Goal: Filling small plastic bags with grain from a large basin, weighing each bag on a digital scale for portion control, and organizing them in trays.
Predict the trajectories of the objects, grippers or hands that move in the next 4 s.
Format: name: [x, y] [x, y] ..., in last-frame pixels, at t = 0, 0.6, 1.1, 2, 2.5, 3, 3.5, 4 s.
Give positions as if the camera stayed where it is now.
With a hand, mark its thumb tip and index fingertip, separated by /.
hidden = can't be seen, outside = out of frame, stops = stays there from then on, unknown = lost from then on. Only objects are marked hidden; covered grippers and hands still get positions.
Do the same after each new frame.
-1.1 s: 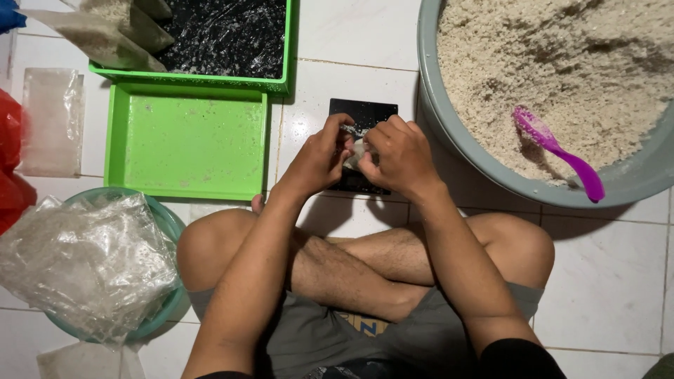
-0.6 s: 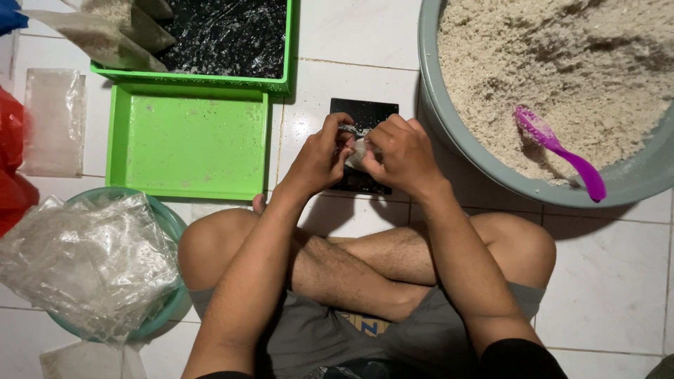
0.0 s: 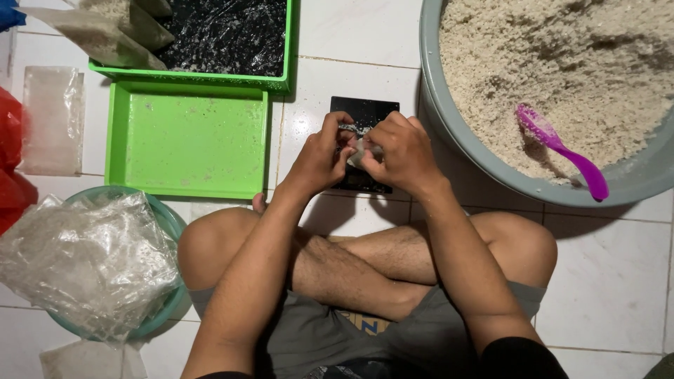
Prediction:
right hand: [368, 150]/[371, 144] [365, 151]/[368, 145] [371, 151]/[373, 143] [375, 149]/[378, 144] [380, 152]/[384, 145] [381, 152]/[384, 146] [383, 151]/[387, 146] [385, 148]/[387, 143]

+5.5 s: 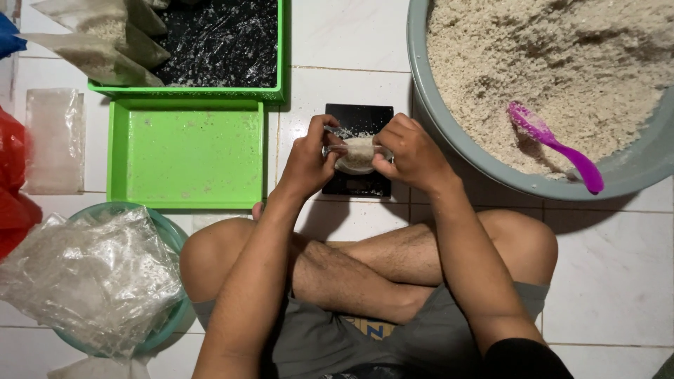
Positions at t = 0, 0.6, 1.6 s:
right hand: [376, 151]/[377, 147] [381, 154]/[377, 144] [387, 153]/[379, 131]

